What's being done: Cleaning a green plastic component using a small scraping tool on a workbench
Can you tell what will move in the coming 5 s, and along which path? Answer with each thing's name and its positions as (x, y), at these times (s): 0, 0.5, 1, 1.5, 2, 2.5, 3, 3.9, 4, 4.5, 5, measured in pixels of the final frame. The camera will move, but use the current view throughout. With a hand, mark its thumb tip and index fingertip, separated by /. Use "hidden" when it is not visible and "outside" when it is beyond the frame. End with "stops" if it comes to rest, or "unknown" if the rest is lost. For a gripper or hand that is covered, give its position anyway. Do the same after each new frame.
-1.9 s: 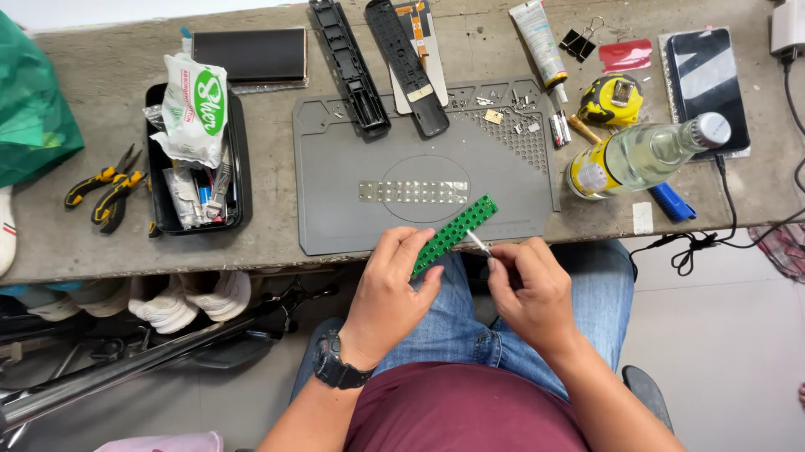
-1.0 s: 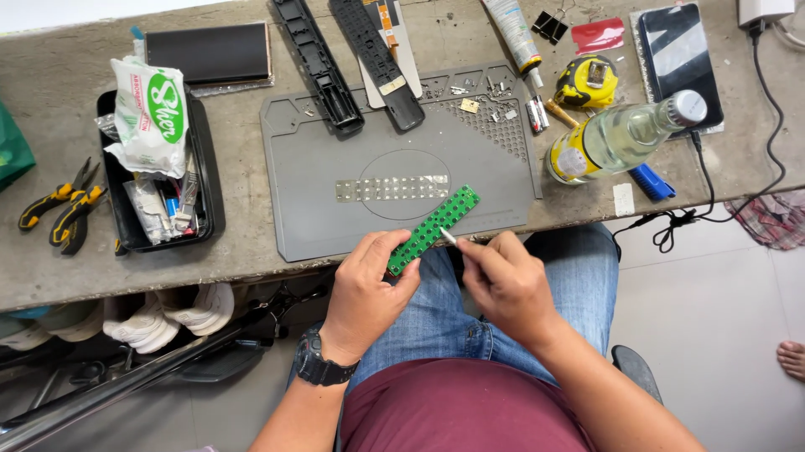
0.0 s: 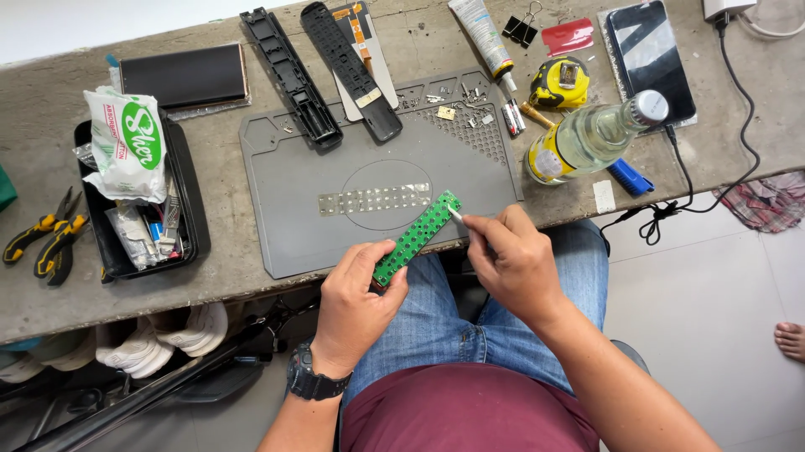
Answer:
small white-tipped metal scraping tool: (465, 221) (472, 214) (490, 211) (474, 222) (456, 230) (438, 248) (424, 264) (431, 253) (433, 252) (424, 268) (425, 270)
left hand: (400, 268)/(394, 246) (399, 267)/(395, 245) (399, 268)/(395, 246) (399, 267)/(394, 247) (400, 267)/(395, 246) (399, 266)/(393, 244) (399, 265)/(392, 245) (396, 282)/(394, 241) (396, 287)/(397, 243) (405, 284)/(397, 244) (413, 285)/(400, 245)
right hand: (477, 228)/(464, 221) (485, 221)/(474, 213) (502, 216)/(495, 207) (485, 227)/(478, 219) (468, 238)/(460, 232) (448, 257)/(441, 252) (433, 273)/(428, 267) (439, 258)/(434, 252) (444, 258)/(437, 252) (438, 277)/(429, 270) (440, 280)/(428, 273)

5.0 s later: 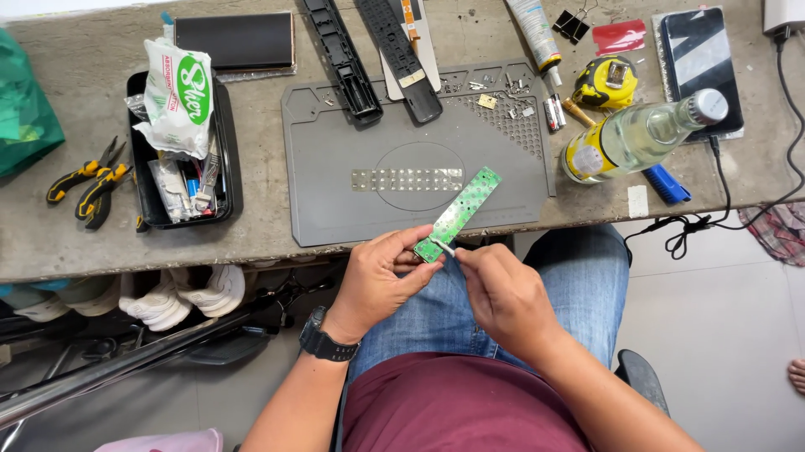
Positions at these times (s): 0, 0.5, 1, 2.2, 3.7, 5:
small white-tipped metal scraping tool: (453, 254) (454, 255) (454, 257) (455, 257) (451, 251) (475, 249)
right hand: (467, 265)/(456, 257) (465, 263)/(456, 259) (466, 266)/(457, 263) (468, 267)/(461, 265) (462, 257)/(453, 253) (484, 253)/(475, 245)

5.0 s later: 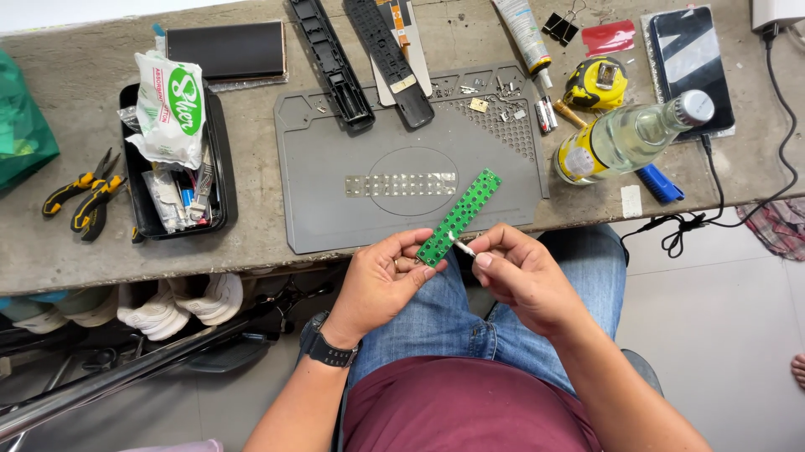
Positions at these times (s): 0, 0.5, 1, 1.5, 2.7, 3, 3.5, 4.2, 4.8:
small white-tipped metal scraping tool: (470, 252) (471, 244) (449, 243) (447, 244) (440, 237) (437, 233) (453, 225) (447, 229) (453, 225)
left hand: (436, 272)/(433, 233) (433, 272)/(427, 230) (435, 260)/(424, 227) (434, 259)/(423, 228) (433, 259)/(405, 214) stops
right hand: (479, 256)/(470, 248) (481, 252)/(475, 241) (461, 251)/(448, 248) (463, 248)/(448, 250) (453, 241)/(442, 241) (450, 237)/(439, 237) (466, 229)/(455, 225) (457, 235)/(447, 231) (462, 232)/(455, 221)

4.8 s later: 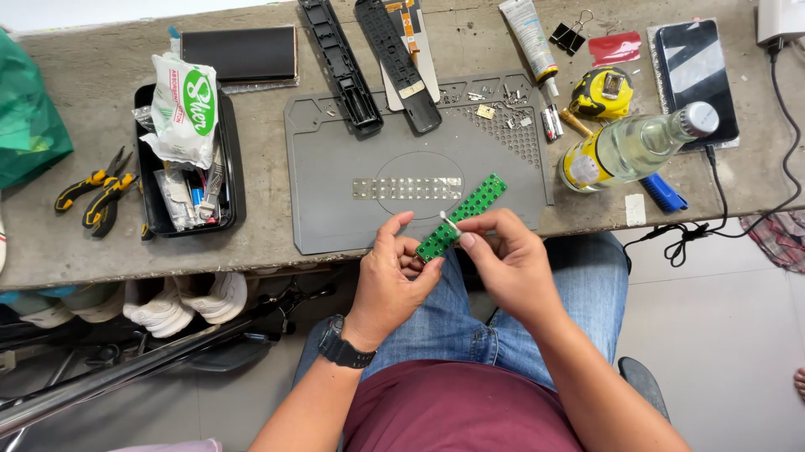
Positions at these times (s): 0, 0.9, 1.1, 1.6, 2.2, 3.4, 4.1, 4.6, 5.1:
small white-tipped metal scraping tool: (457, 230) (461, 243) (455, 245) (454, 240) (451, 246) (457, 250) (444, 253) stops
left hand: (439, 264)/(408, 217) (438, 262)/(420, 238) stops
right hand: (466, 237)/(459, 226) (474, 253)/(465, 243) (470, 254)/(458, 248) (469, 249)/(459, 249) (463, 251)/(457, 253) (468, 257)/(461, 257) (455, 258)/(445, 257) stops

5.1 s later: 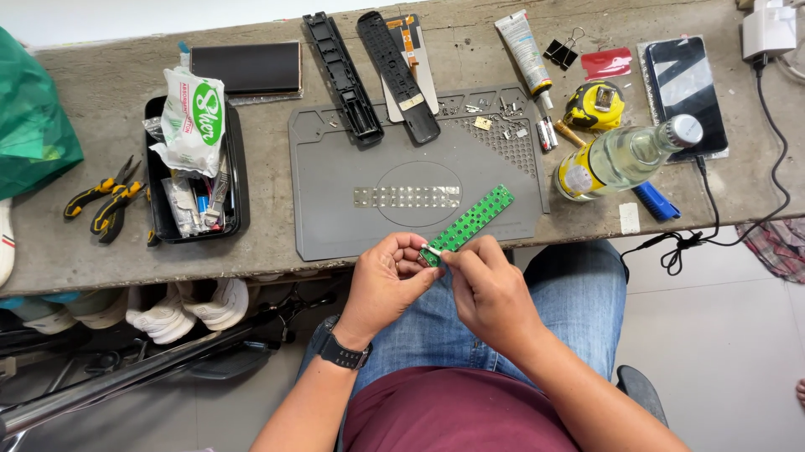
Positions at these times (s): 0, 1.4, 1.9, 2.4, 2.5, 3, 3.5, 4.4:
small white-tipped metal scraping tool: (441, 254) (452, 265) (479, 248) (491, 245) (491, 244) (480, 243) (469, 243) (474, 240)
left hand: (437, 272)/(425, 245) (440, 270)/(425, 244) (439, 270)/(426, 237) (449, 259)/(439, 230) (448, 257)/(439, 231) (447, 258)/(439, 232) (451, 255)/(442, 232) (458, 250)/(454, 226)
right hand: (453, 260)/(445, 260) (464, 271)/(455, 269) (488, 259)/(481, 246) (498, 254)/(493, 247) (500, 250)/(494, 246) (488, 255)/(483, 242) (479, 253)/(471, 248) (481, 258)/(475, 246)

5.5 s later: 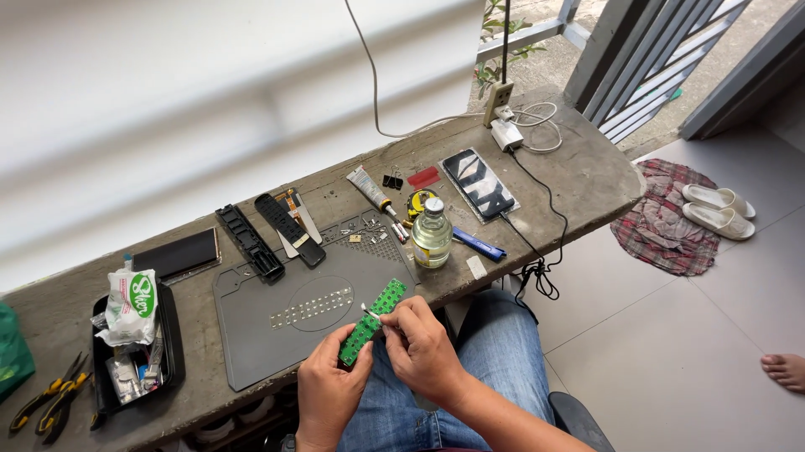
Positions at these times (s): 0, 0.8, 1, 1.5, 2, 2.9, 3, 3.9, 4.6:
green circuit board: (371, 323) (380, 327) (382, 327) (380, 338) (372, 332) stops
small white-tipped metal scraping tool: (379, 318) (401, 322) (407, 323) (418, 332) (402, 325) (387, 333) (389, 332) (389, 331) (400, 312)
left hand: (367, 347)/(356, 327) (379, 351)/(367, 339) (381, 351)/(370, 338) (382, 360)/(369, 341) (371, 356)/(355, 334) (374, 354)/(359, 333) stops
right hand: (389, 325)/(385, 323) (410, 328)/(405, 325) (419, 331)/(414, 326) (431, 339)/(424, 336) (413, 331)/(406, 326) (400, 338)/(394, 337) (399, 336)/(394, 333) (400, 335)/(395, 333) (407, 318)/(405, 317)

